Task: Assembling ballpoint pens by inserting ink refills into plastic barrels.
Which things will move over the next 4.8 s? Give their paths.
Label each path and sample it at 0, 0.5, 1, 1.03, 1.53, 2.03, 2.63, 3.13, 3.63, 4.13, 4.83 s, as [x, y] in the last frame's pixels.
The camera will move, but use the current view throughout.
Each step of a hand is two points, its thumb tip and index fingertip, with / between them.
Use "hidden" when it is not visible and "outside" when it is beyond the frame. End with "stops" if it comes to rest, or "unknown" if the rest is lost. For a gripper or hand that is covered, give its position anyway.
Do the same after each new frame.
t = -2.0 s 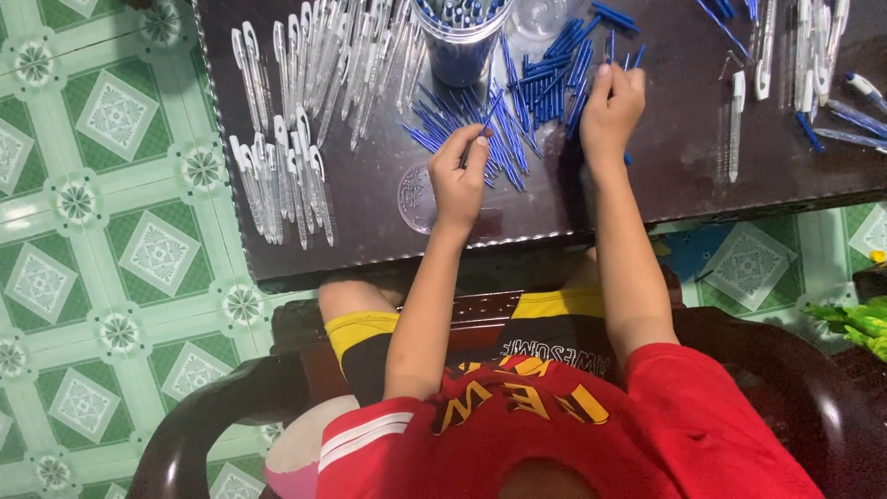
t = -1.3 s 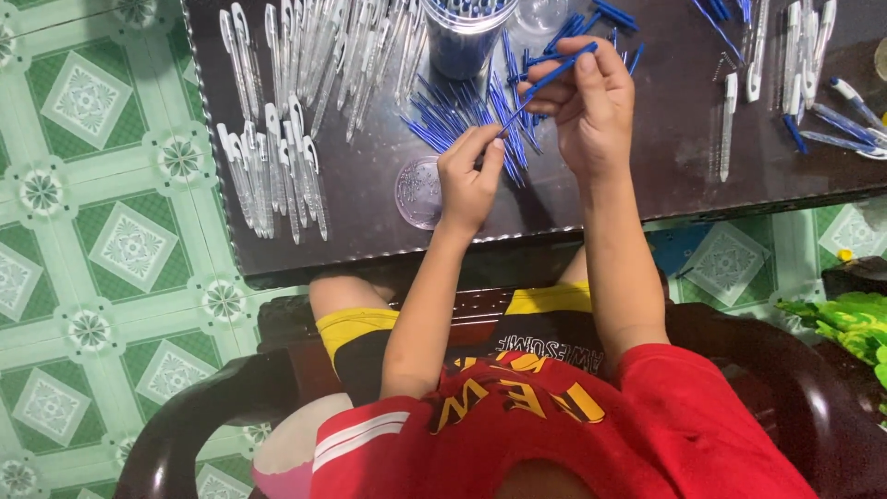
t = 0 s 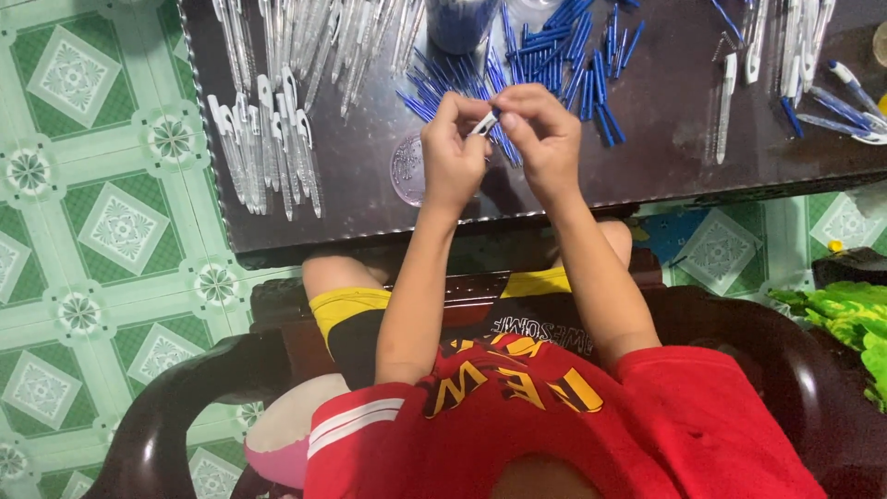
left hand: [482, 129]/[487, 118] [491, 129]/[480, 82] [468, 137]/[482, 111] [470, 136]/[484, 110] [384, 124]/[379, 115] [424, 169]/[423, 158] [411, 152]/[411, 139] [447, 165]/[439, 148] [338, 130]/[318, 129] [302, 127]/[297, 124] [398, 175]/[395, 161]
right hand: [501, 114]/[497, 107] [515, 96]/[521, 92] [516, 82]/[525, 81] [519, 80]/[528, 80] [578, 1]/outside outside [555, 82]/[559, 88] [450, 161]/[452, 163] [490, 131]/[492, 147] [499, 131]/[491, 146] [425, 124]/[420, 128]

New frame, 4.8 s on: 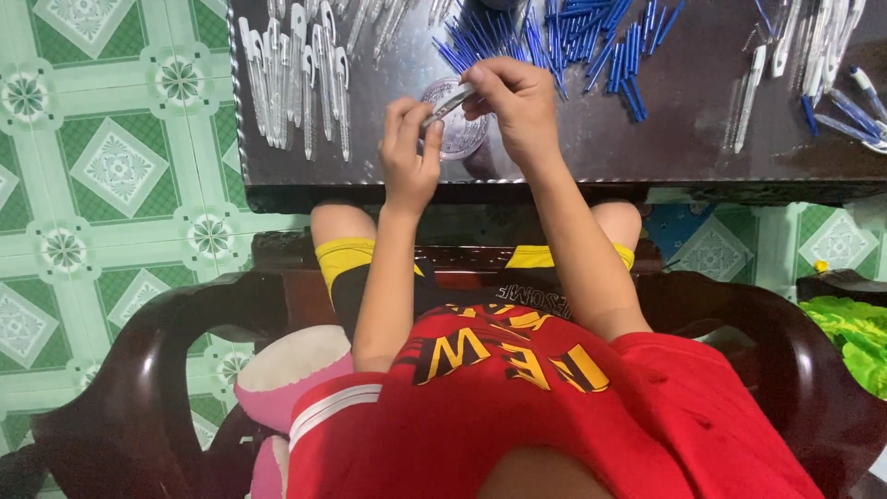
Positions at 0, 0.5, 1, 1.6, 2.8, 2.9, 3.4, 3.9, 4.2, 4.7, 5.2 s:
clear pen barrel with white clip: [446, 107] [455, 161] [456, 147] [479, 154] [508, 185] [501, 180] [496, 161] [496, 165] [496, 170] hidden hidden
thin blue ink refill: hidden hidden hidden [538, 97] [551, 144] [542, 143] [528, 131] [519, 149] [515, 158] [507, 151] [517, 151]
short blue plastic tube: hidden hidden hidden hidden hidden hidden hidden hidden hidden [615, 86] [576, 121]
left hand: [434, 123]/[431, 108] [467, 154]/[473, 140] [470, 143]/[460, 127] [495, 147]/[495, 134] [520, 182]/[526, 171] [514, 176]/[519, 164] [512, 154]/[518, 144] [511, 162]/[518, 156] [506, 163]/[514, 157] [503, 163]/[513, 148] [511, 166]/[523, 144]
right hand: [470, 69]/[462, 76] [516, 96]/[515, 86] [506, 82]/[514, 86] [504, 117]/[512, 117] [545, 112]/[529, 154] [525, 122]/[514, 152] [517, 135]/[525, 138] [525, 134]/[530, 131] [532, 133]/[534, 137] [620, 92]/[626, 89] [571, 122]/[566, 119]

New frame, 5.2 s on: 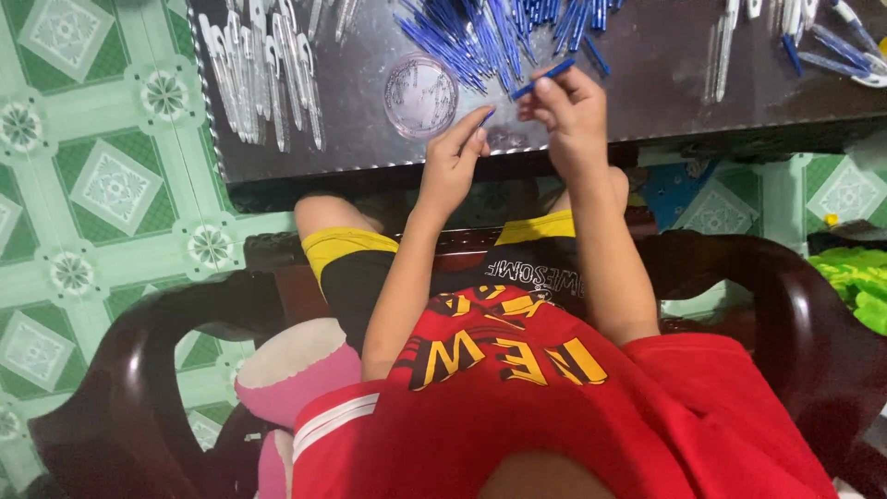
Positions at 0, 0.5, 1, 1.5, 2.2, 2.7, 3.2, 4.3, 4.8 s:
short blue plastic tube: [542, 79] [523, 102] [527, 102] [530, 105] [505, 116] [506, 121] hidden hidden hidden
left hand: [481, 132]/[492, 109] [482, 145]/[495, 117] [486, 146]/[497, 122] [486, 149]/[500, 126] [482, 152]/[472, 141] [462, 169]/[492, 142] [460, 166]/[496, 133] [348, 133]/[320, 126] [344, 131]/[330, 129]
right hand: [537, 80]/[532, 78] [515, 101]/[512, 97] [517, 104]/[513, 97] [520, 107]/[517, 102] [494, 124]/[514, 93] [517, 105]/[510, 87] [491, 116]/[488, 127] unknown

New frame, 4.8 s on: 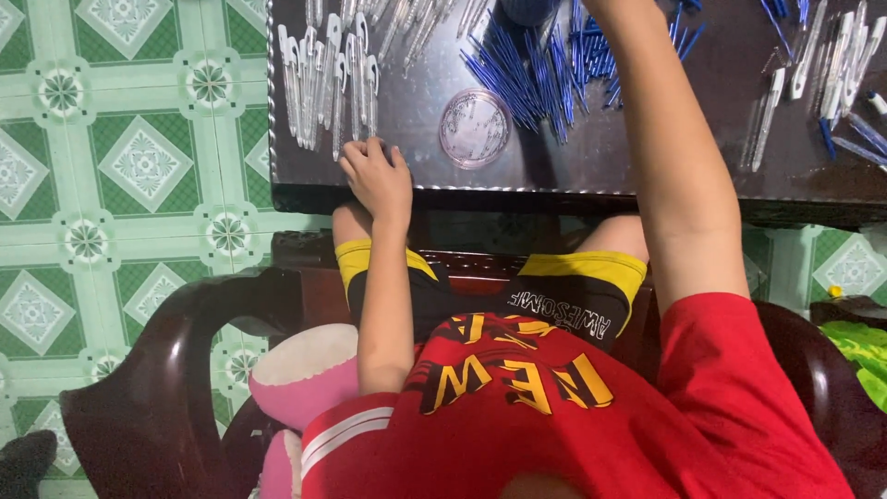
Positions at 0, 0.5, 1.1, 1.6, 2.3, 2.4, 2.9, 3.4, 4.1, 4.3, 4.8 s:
clear pen barrel with white clip: [371, 103] [378, 104] [567, 175] [561, 168] [537, 134] [514, 159] [502, 176] [544, 172] [537, 176] [534, 176] [552, 175]
left hand: [394, 150]/[381, 147] [377, 153]/[371, 135] [499, 187]/[502, 176] [472, 104]/[471, 90] [473, 130]/[476, 128] [478, 153]/[482, 149] [482, 166]/[497, 162] [476, 128]/[481, 112] [502, 132]/[519, 119] [482, 130]/[493, 113] [376, 128]/[375, 115]

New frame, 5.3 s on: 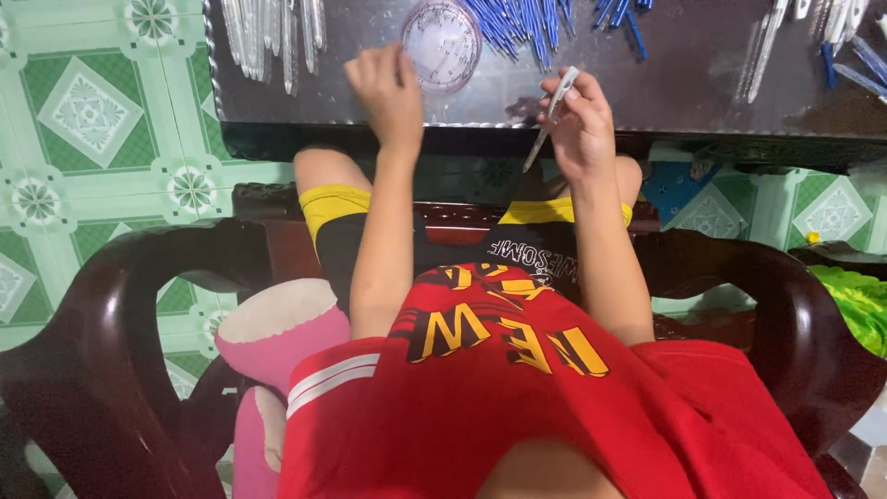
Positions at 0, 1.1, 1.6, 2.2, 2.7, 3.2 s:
clear pen barrel with white clip: [550, 118] [484, 145] [488, 128] [497, 118] [505, 108] [511, 122]
thin blue ink refill: hidden hidden [523, 59] [526, 50] [528, 50] [546, 61]
left hand: [401, 51]/[398, 44] [492, 127]/[495, 91] [499, 120]/[505, 80] [506, 115]/[514, 74] [515, 111]/[522, 65] [520, 123]/[528, 91]
right hand: [564, 89]/[563, 70] [512, 33]/[515, 37] [514, 70]/[513, 55] [513, 68]/[517, 65] [527, 66]/[524, 75] [546, 62]/[548, 78]

